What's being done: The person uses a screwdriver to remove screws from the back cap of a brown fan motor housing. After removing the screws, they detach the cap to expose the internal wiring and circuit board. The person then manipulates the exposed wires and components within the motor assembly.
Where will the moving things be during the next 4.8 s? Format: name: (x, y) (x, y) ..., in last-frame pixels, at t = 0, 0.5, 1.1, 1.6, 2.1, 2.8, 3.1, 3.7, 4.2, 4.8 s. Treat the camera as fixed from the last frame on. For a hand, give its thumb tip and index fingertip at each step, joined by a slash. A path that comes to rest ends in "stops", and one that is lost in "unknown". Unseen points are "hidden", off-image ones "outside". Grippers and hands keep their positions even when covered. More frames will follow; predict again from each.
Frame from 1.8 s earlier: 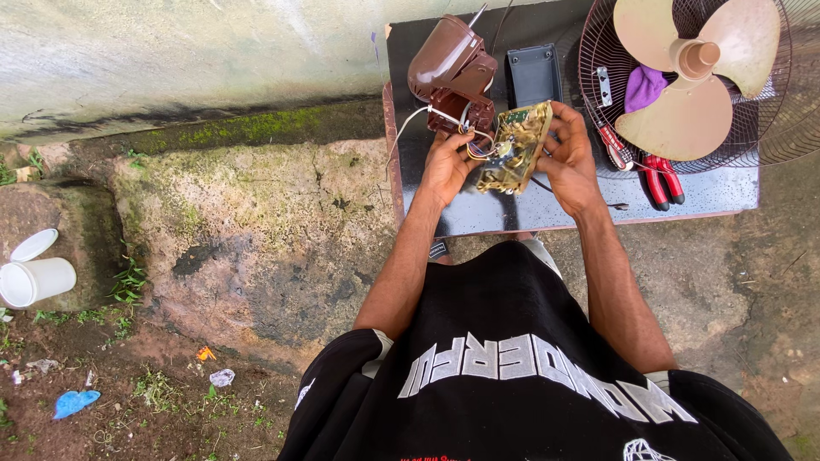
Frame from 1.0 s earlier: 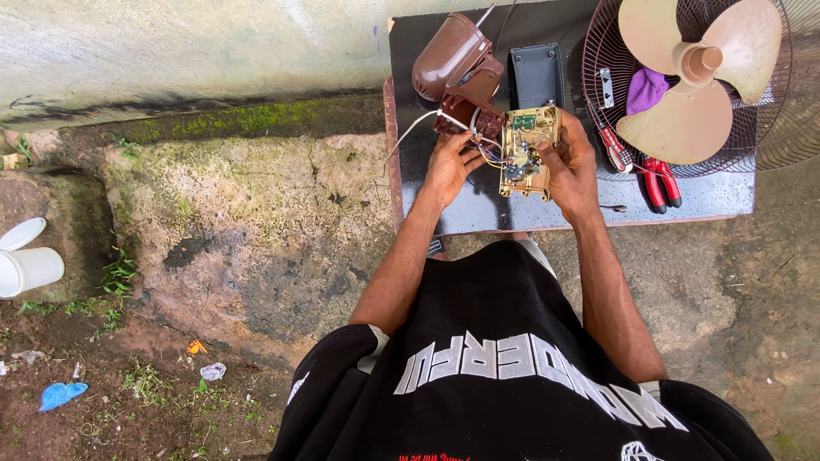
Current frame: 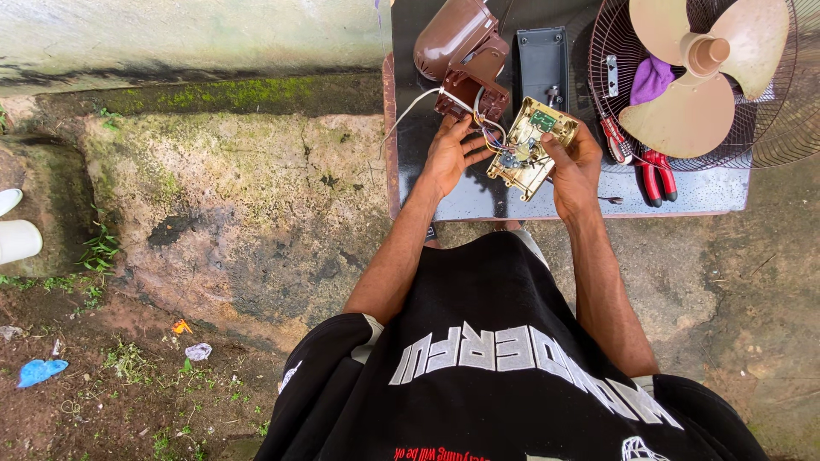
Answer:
gold control panel cap with circuit board: (532, 147) (506, 164) (519, 153) (527, 152) (519, 161) (522, 151) (516, 161) (513, 169) (487, 177) (485, 178)
left hand: (466, 117)/(471, 109) (466, 131)/(469, 111) (468, 126)/(468, 115) (477, 133)/(467, 118) (477, 123)/(474, 115) (471, 108)/(467, 115) (470, 114)/(467, 119) (490, 141)/(461, 113) (477, 140)/(465, 119) (472, 141)/(462, 125)
right hand: (542, 137)/(552, 114) (517, 163)/(528, 139) (530, 150)/(540, 133) (536, 147)/(551, 132) (537, 148)/(545, 140) (538, 152)/(553, 138) (538, 153)/(550, 136) (534, 139)/(524, 136) (502, 126)/(486, 133) (527, 156)/(527, 155)

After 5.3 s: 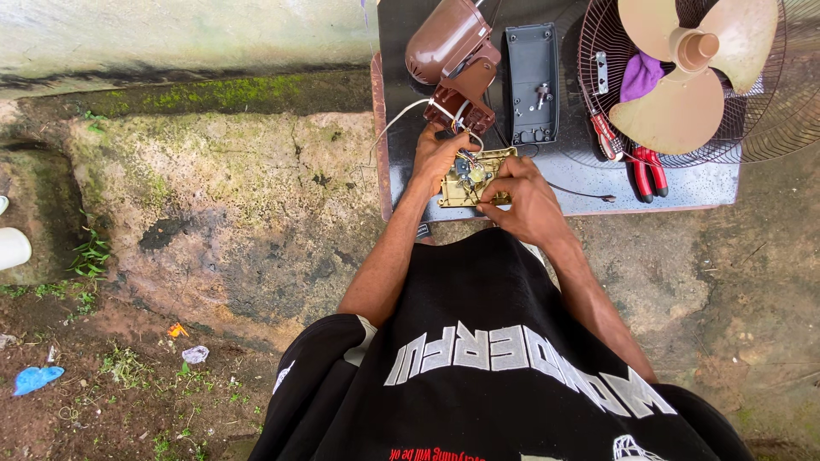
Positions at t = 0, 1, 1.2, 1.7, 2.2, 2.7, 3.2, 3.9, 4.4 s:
gold control panel cap with circuit board: (479, 178) (495, 172) (493, 176) (497, 172) (510, 162) (518, 154) (526, 152) (538, 133) (538, 139)
left hand: (468, 137)/(454, 124) (473, 138)/(464, 121) (473, 135)/(464, 123) (466, 120)/(465, 124) (461, 128)/(460, 126) (480, 125)/(466, 120) (485, 124)/(464, 117) (500, 113)/(493, 114) (494, 112)/(487, 111)
right hand: (483, 212)/(490, 199) (502, 199)/(508, 152) (513, 208)/(502, 162) (502, 213)/(513, 152) (515, 207)/(527, 131) (521, 195)/(539, 122) (527, 192)/(548, 119) (529, 167)/(575, 107) (544, 141)/(576, 103)

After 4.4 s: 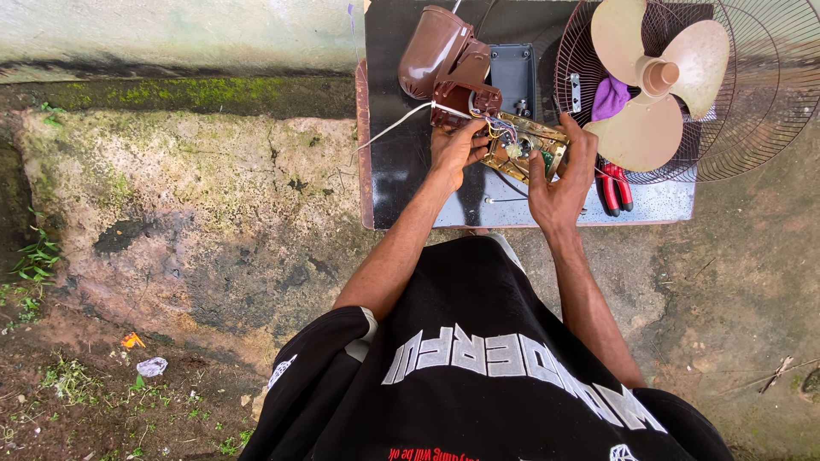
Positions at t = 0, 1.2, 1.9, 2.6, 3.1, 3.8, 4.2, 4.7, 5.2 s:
gold control panel cap with circuit board: (528, 150) (522, 149) (525, 136) (526, 135) (522, 130) (519, 129) stops
left hand: (482, 123)/(474, 122) (487, 126)/(481, 124) (482, 125)/(483, 123) (480, 125)/(461, 123) (468, 126)/(469, 119) (463, 126)/(464, 122) stops
right hand: (533, 152)/(565, 118) (539, 144)/(541, 143) (540, 124)/(542, 126) (541, 124)/(541, 125) (543, 118)/(542, 120) (532, 119)/(534, 119) (523, 122)/(527, 121) (528, 127)/(530, 126) (526, 117)/(528, 115)

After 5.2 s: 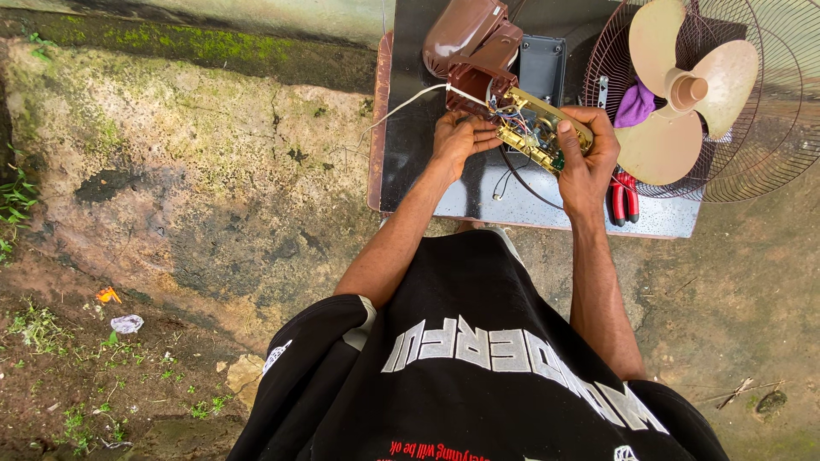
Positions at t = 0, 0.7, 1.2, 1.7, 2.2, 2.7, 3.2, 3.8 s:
gold control panel cap with circuit board: (545, 131) (542, 125) (549, 129) (551, 127) (546, 129) (540, 130) (517, 156) (511, 155)
left hand: (479, 118)/(482, 117) (476, 118)/(479, 114) (482, 116)/(482, 110) (481, 115)/(481, 112) (479, 114)/(482, 117) (485, 122)/(475, 105) (470, 127)/(446, 93) (477, 99)/(468, 57)
right hand: (560, 122)/(561, 119) (551, 117)/(556, 114) (567, 113)/(568, 112) (567, 109)/(569, 108) (565, 119)/(569, 115) (562, 120)/(563, 115) (551, 154)/(547, 139) (545, 163)/(542, 134)

